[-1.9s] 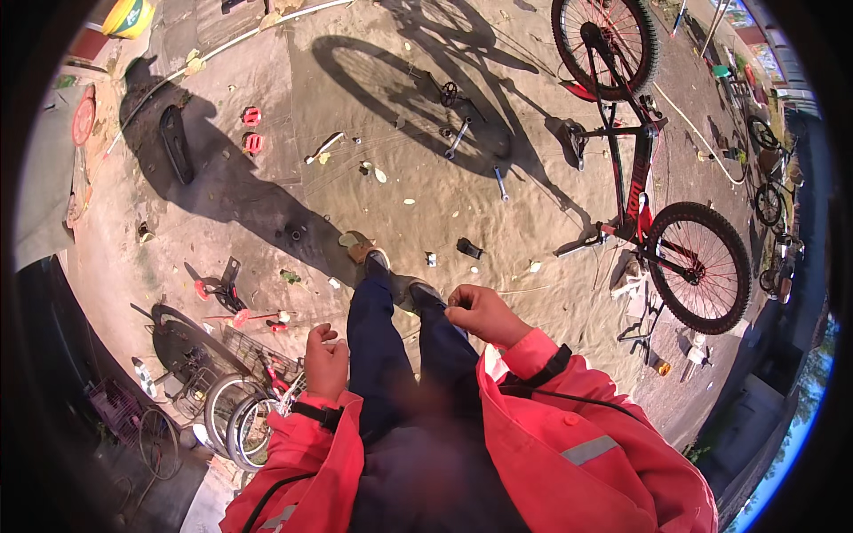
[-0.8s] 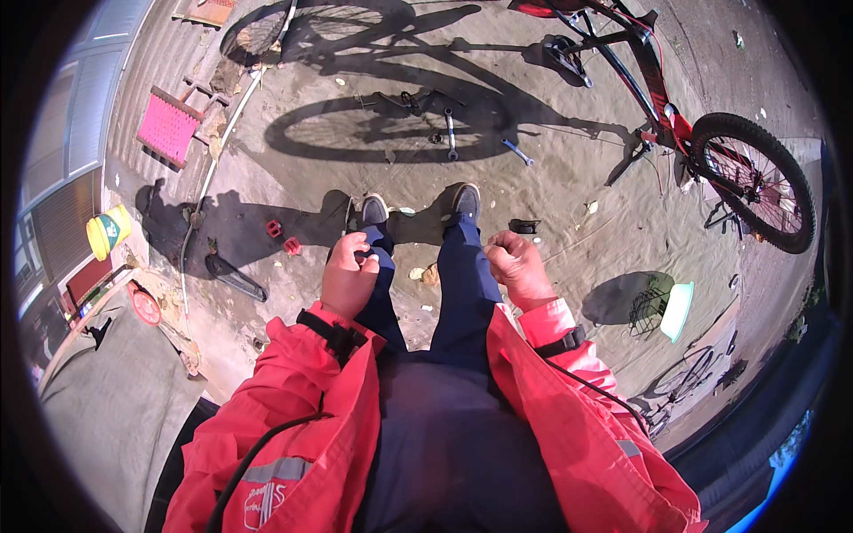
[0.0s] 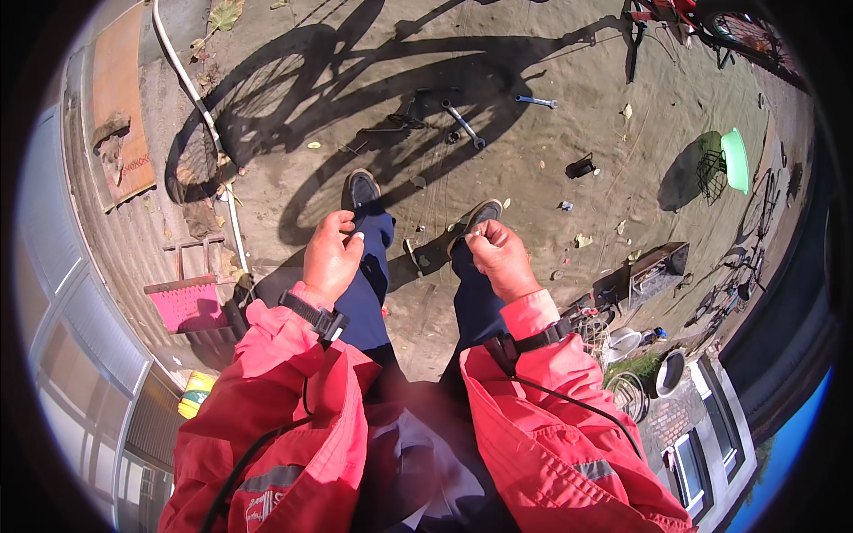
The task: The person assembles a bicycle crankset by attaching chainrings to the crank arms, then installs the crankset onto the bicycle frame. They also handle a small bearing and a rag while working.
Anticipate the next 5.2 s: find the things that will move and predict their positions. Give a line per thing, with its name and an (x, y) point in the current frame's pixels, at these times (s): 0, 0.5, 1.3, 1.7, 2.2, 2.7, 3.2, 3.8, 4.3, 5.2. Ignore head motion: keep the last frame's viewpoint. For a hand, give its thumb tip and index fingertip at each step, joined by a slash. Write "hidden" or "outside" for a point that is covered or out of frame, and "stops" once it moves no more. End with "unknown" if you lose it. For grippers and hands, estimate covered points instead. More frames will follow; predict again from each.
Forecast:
left hand: (357, 235)/(349, 216) (423, 176)/(417, 164) (440, 133)/(437, 127) (439, 130)/(434, 125) (439, 124)/(433, 120) (441, 139)/(438, 131) stops
right hand: (467, 237)/(474, 240) (475, 173)/(476, 180) (465, 126)/(467, 131) (462, 116)/(462, 120) (457, 116)/(459, 120) (464, 130)/(464, 134) (454, 134)/(456, 142) (457, 131)/(458, 137) stops

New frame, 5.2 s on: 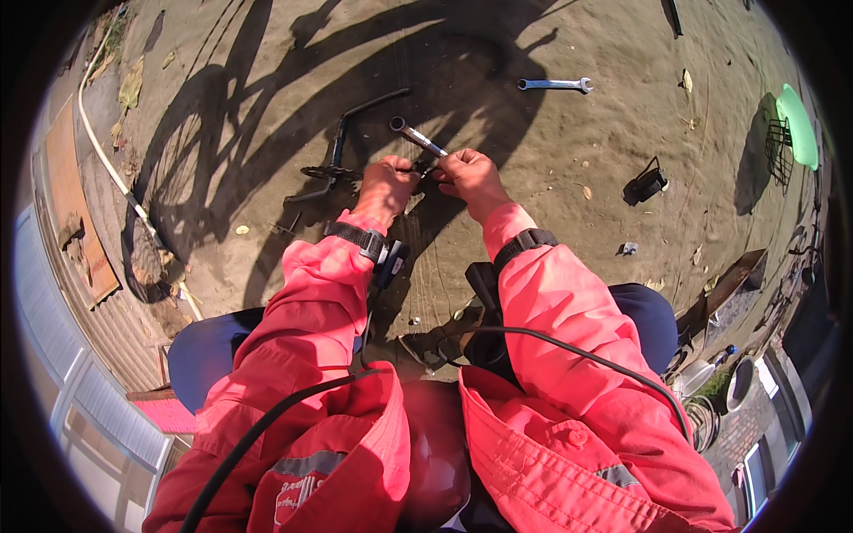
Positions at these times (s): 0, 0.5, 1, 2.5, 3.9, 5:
small caged ball bearing ring: (422, 167) (419, 162) (377, 121) (341, 238) (352, 232) (353, 207)
left hand: (416, 177)/(410, 171) (411, 167)/(406, 163) (369, 131)/(372, 121) (372, 220)/(380, 201) (377, 209)/(385, 200) (371, 194)/(382, 180)
right hand: (441, 156)/(444, 165) (453, 142)/(453, 151) (470, 82)/(468, 71) (399, 198)/(392, 178) (404, 202)/(393, 178) (400, 178)/(389, 147)

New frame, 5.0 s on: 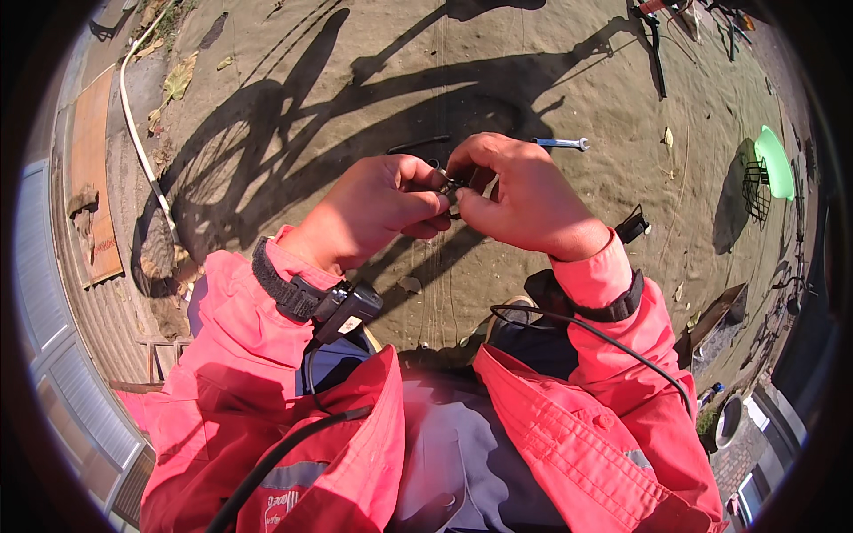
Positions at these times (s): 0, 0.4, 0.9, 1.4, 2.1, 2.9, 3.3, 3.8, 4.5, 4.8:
small caged ball bearing ring: (452, 196) (426, 164) (371, 156) (360, 151) (368, 145) (392, 158) (396, 155) (396, 153) (388, 155) (372, 143)
left hand: (447, 198)/(450, 192) (409, 160)/(411, 154) (350, 159)/(355, 147) (338, 153)/(346, 141) (350, 147)/(357, 139) (388, 164)/(390, 156) (388, 162)/(392, 155) (389, 159)/(391, 154) (380, 156)/(384, 150) (355, 146)/(358, 136)
right hand: (469, 190)/(460, 169) (483, 152)/(484, 146) (446, 219)/(454, 211) (450, 217)/(459, 212) (429, 133)/(437, 119) (405, 175)/(405, 160) (414, 176)/(412, 165) (414, 180)/(415, 167) (423, 169)/(404, 151) (459, 120)/(453, 97)

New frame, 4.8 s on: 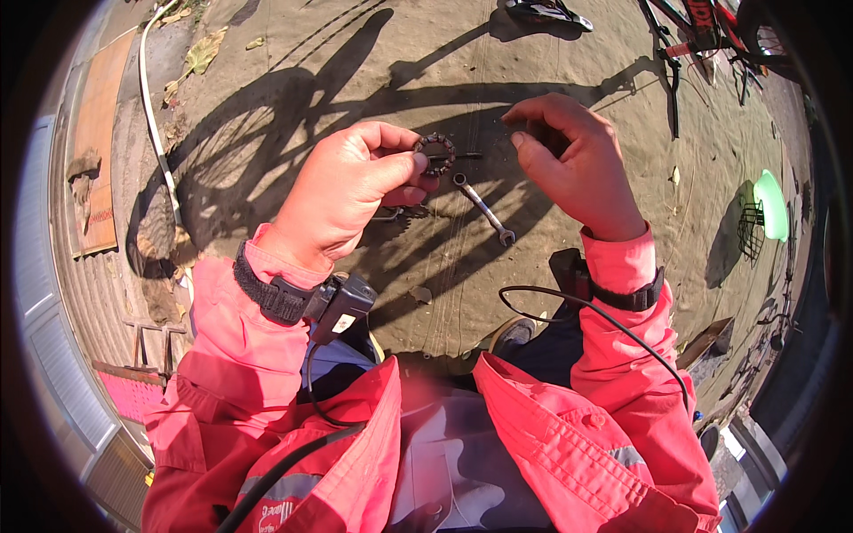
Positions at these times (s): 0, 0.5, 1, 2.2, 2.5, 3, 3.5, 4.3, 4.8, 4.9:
small caged ball bearing ring: (435, 153) (351, 131) (328, 131) (320, 125) (341, 150) (184, 307) hidden hidden hidden hidden
black one-piece crank with chainring: (411, 212) (411, 212) (404, 204) (431, 186) (483, 176) (693, 368) hidden hidden hidden hidden
left hand: (420, 154)/(419, 144) (331, 134)/(340, 125) (306, 136)/(320, 128) (298, 130)/(308, 121) (317, 156)/(328, 144) (99, 331)/(150, 242) unknown
right hand: (521, 146)/(517, 123) (432, 181)/(439, 189) (446, 202)/(442, 208) (422, 208)/(418, 203) (475, 213)/(473, 213) (603, 381)/(593, 358) outside outside outside unknown

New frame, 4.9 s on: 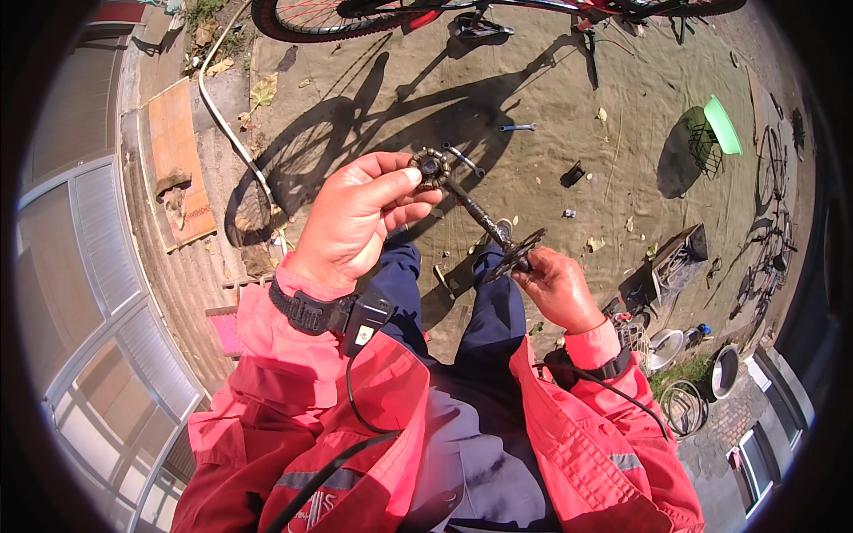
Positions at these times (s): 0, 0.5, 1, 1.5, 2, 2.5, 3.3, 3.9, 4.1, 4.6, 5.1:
small caged ball bearing ring: (429, 168) (433, 177) (435, 189) (438, 201) (439, 209) (442, 216) (450, 228) (477, 247) (485, 250) (493, 255) (490, 247)
left hand: (407, 172)/(415, 162) (406, 178)/(417, 171) (415, 190)/(414, 188) (418, 201)/(419, 199) (421, 207)/(425, 198) (423, 219)/(432, 200) (430, 234)/(443, 206) (462, 266)/(471, 221) (473, 271)/(483, 226) (481, 273)/(496, 233) (473, 274)/(491, 224)
right hand: (516, 276)/(535, 271) (518, 274)/(538, 270) (517, 277)/(530, 268) (514, 278)/(528, 269) (510, 281)/(530, 272) (510, 287)/(527, 275) (507, 289)/(502, 262) (505, 286)/(498, 261) (503, 286)/(496, 260) (501, 286)/(499, 268) (496, 277)/(489, 259)

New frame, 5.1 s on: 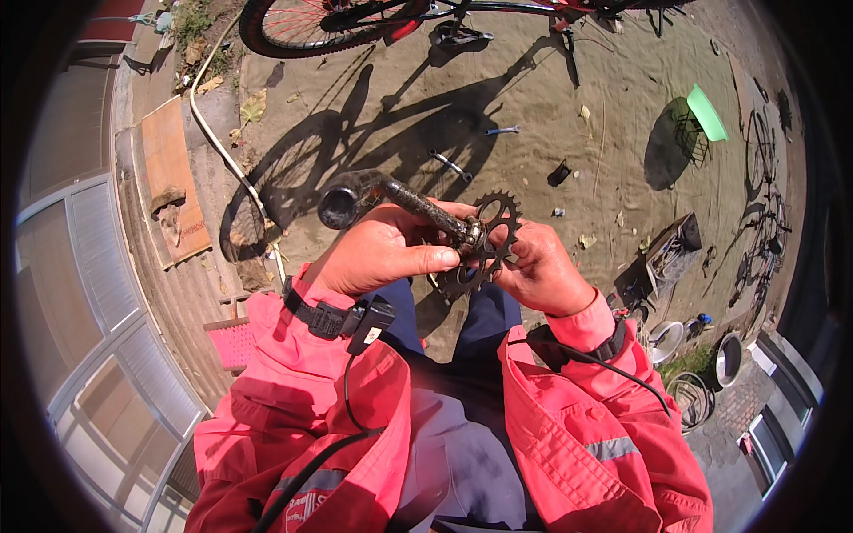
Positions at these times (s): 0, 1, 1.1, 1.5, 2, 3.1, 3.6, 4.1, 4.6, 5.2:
small caged ball bearing ring: (471, 236) (269, 148) (243, 140) (168, 90) outside outside outside hidden hidden hidden
black one-piece crank with chainring: (476, 239) (271, 154) (245, 146) (169, 92) outside outside outside outside outside outside
left hand: (454, 261)/(471, 215) (274, 221)/(276, 191) (252, 196)/(256, 175) (168, 113)/(183, 98) (174, 13)/(193, 5) outside outside outside outside outside
right hand: (479, 266)/(471, 248) (257, 200)/(250, 184) (231, 185)/(224, 175) (156, 113)/(158, 101) (157, 13)/(161, 5) outside outside outside outside outside

